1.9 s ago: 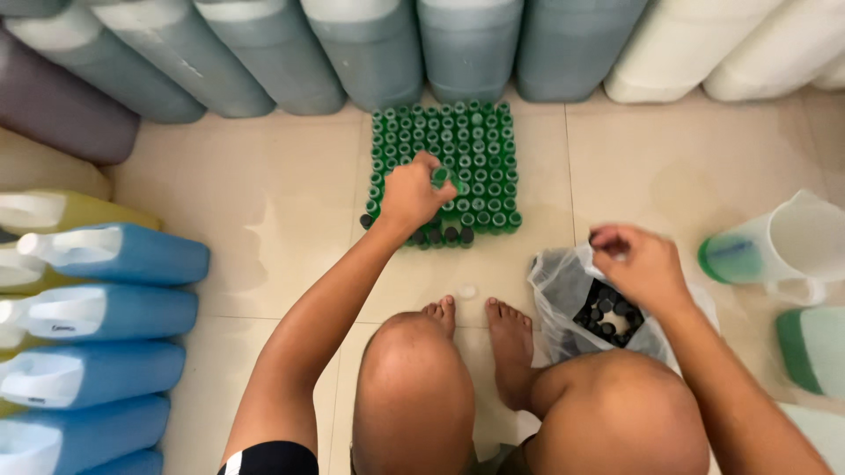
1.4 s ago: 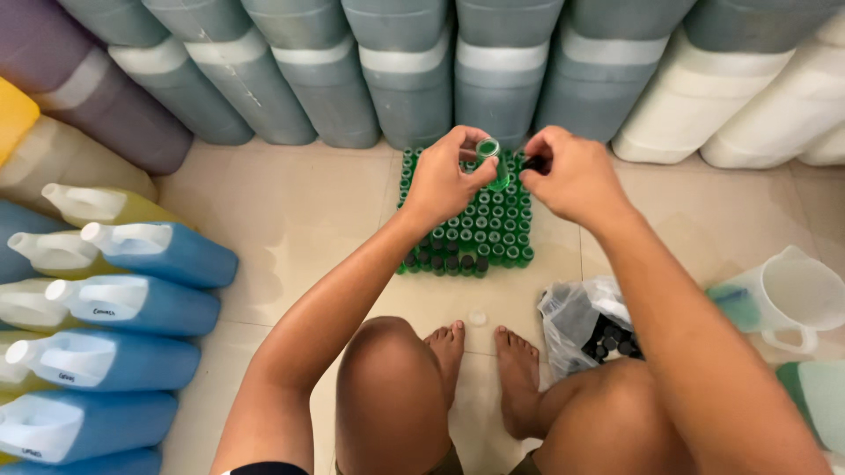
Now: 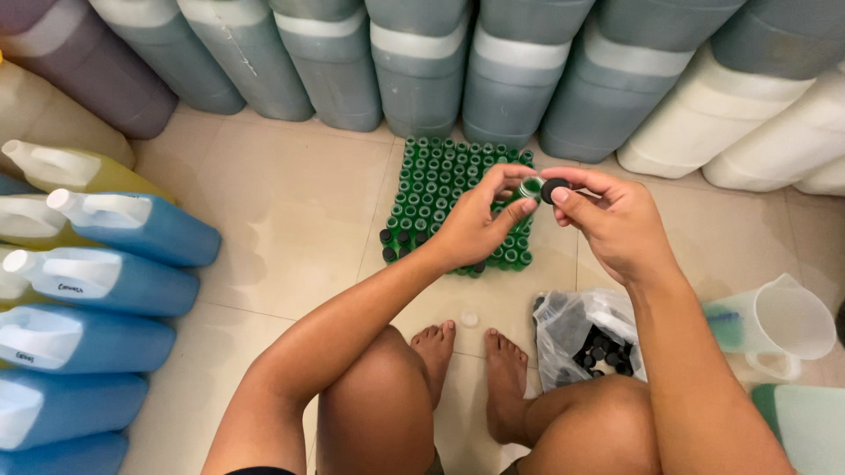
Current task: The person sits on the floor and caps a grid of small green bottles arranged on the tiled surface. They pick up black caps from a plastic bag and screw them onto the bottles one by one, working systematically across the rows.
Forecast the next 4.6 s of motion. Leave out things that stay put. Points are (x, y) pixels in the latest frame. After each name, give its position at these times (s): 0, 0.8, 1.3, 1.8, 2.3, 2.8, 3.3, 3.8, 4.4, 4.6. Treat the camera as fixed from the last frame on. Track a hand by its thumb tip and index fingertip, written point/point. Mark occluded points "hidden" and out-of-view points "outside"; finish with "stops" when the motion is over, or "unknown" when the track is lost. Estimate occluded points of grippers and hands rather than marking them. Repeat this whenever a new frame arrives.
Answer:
small green bottle: (526, 193) (518, 207) (512, 214) (517, 223) (514, 231) (477, 303) hidden hidden hidden (515, 222)
black bottle cap: (556, 191) (536, 195) (532, 207) (546, 213) (536, 218) hidden hidden hidden hidden hidden
left hand: (534, 197)/(534, 168) (533, 226)/(534, 182) (530, 234)/(530, 198) (527, 238)/(543, 200) (533, 247)/(518, 234) (477, 353)/(464, 327) (506, 282)/(515, 267) (521, 239)/(518, 237) (510, 234)/(517, 225) (531, 239)/(529, 212)
right hand: (554, 193)/(550, 172) (535, 209)/(535, 180) (534, 222)/(531, 194) (527, 207)/(563, 216) (531, 226)/(548, 220) (441, 331)/(492, 294) (494, 216)/(511, 240) (511, 182)/(528, 209) (511, 186)/(528, 214) (518, 193)/(546, 234)

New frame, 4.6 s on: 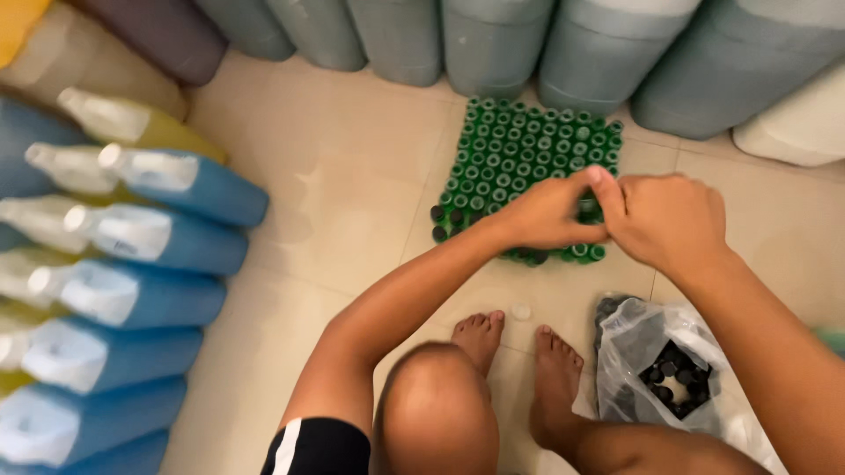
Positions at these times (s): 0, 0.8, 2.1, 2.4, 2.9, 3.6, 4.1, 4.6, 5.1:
small green bottle: (589, 208) (525, 222) stops
left hand: (610, 232)/(607, 194) (527, 229)/(530, 208) (519, 226)/(523, 222) (465, 205)/(478, 197) (425, 206)/(426, 205) (435, 204)/(433, 199) (452, 207)/(440, 203) (443, 242)/(426, 226) (439, 237)/(424, 216)
right hand: (596, 173)/(628, 222) (664, 353)/(670, 342) (669, 356)/(677, 341) (665, 360)/(671, 344) (669, 363)/(671, 349) (548, 337)/(551, 327) (549, 339)/(551, 326) (547, 335)/(551, 327) (548, 332)/(552, 330)

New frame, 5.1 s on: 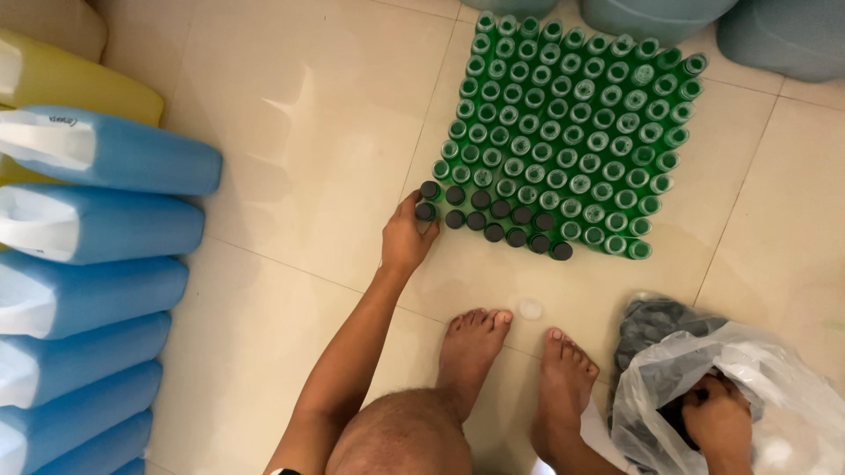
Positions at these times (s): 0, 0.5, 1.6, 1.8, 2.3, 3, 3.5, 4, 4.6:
left hand: (435, 223)/(419, 191) (437, 222)/(422, 188) (450, 238)/(438, 211) (455, 231)/(444, 210) (450, 228)/(440, 212) (463, 214)/(455, 200) (483, 212)/(461, 208) (475, 207)/(459, 207) (471, 212)/(459, 206)

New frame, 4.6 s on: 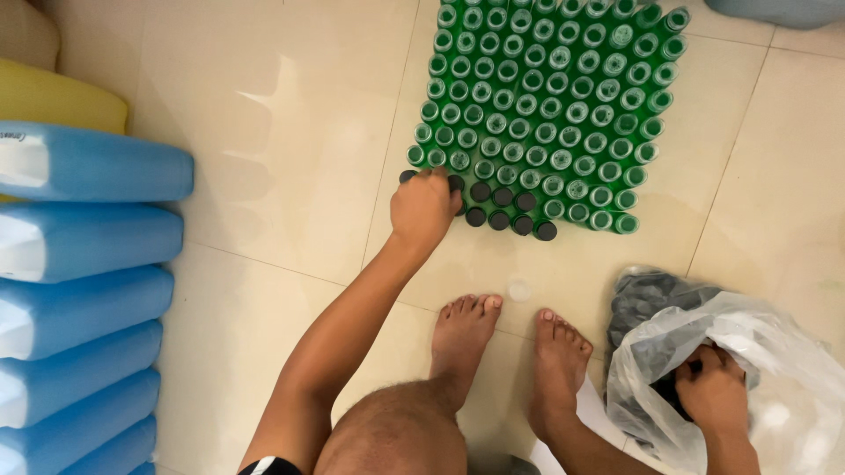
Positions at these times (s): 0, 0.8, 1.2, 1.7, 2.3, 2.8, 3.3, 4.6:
left hand: (450, 196)/(437, 191) (452, 220)/(439, 213) (444, 222)/(433, 214) (440, 222)/(431, 214) (467, 234)/(454, 204) (465, 230)/(453, 220) (486, 214)/(469, 189) (484, 206)/(497, 200)
right hand: (542, 335)/(547, 318) (544, 336)/(547, 318) (542, 334)/(546, 319) (541, 332)/(547, 319) (543, 339)/(547, 317) (541, 342)/(547, 317) (542, 334)/(546, 319) (693, 316)/(685, 333)

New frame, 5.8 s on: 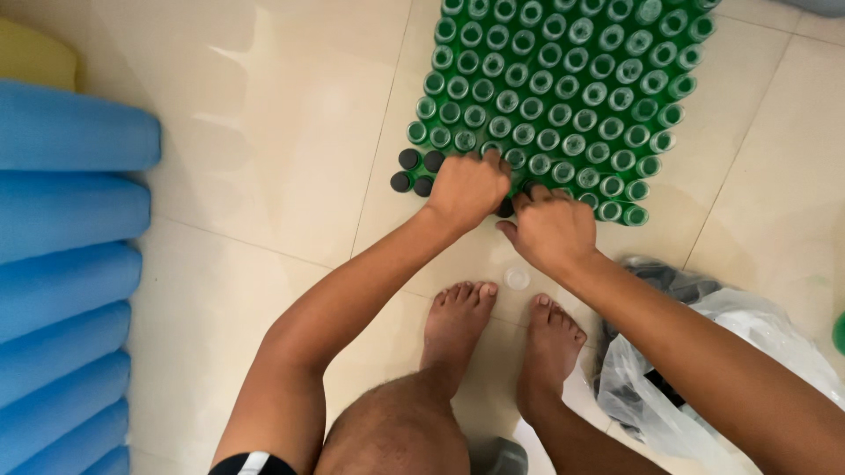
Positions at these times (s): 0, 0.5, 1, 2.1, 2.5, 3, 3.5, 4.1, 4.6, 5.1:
small green bottle: hidden hidden hidden hidden hidden hidden hidden (620, 203) (623, 207) (637, 206)
black bottle cap: hidden hidden hidden (767, 243) (719, 251) (702, 242) (670, 239) (644, 227) (653, 229) (664, 231)
green bottle with black cap: hidden (504, 184) (504, 184) hidden hidden hidden hidden hidden hidden (523, 187)
left hand: (492, 179)/(495, 174) (486, 178)/(489, 178) (490, 187)/(495, 174) (554, 194)/(548, 189) (552, 212)/(534, 196) (529, 200)/(533, 205) (547, 198)/(544, 185) (618, 218)/(600, 187) (623, 219)/(624, 181) (664, 229)/(645, 188)
right hand: (503, 227)/(519, 205) (499, 221)/(513, 212) (495, 228)/(511, 211) (745, 253)/(752, 227) (716, 255)/(712, 229) (712, 251)/(694, 222) (658, 251)/(668, 225) (621, 225)/(639, 200) (628, 213)/(627, 199) (648, 216)/(644, 207)

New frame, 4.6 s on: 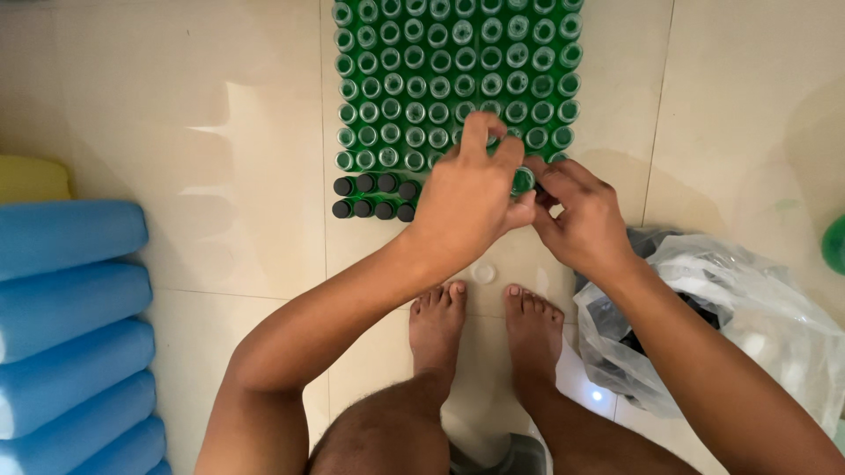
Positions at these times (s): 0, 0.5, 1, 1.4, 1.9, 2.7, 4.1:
small green bottle: (520, 181) (519, 177) (516, 183) (518, 181) (525, 199) (513, 205) (501, 273)
black bottle cap: (553, 194) (556, 194) (553, 194) (572, 190) (601, 184) (525, 204) (506, 274)
left hand: (521, 192)/(506, 157) (540, 193)/(518, 160) (540, 201)/(532, 158) (540, 200)/(544, 158) (543, 223)/(545, 176) (533, 221)/(533, 186) (525, 305)/(525, 291)
right hand: (528, 185)/(524, 172) (537, 183)/(533, 176) (540, 201)/(534, 166) (565, 190)/(547, 162) (575, 179)/(569, 171) (523, 215)/(514, 185) (490, 320)/(528, 249)

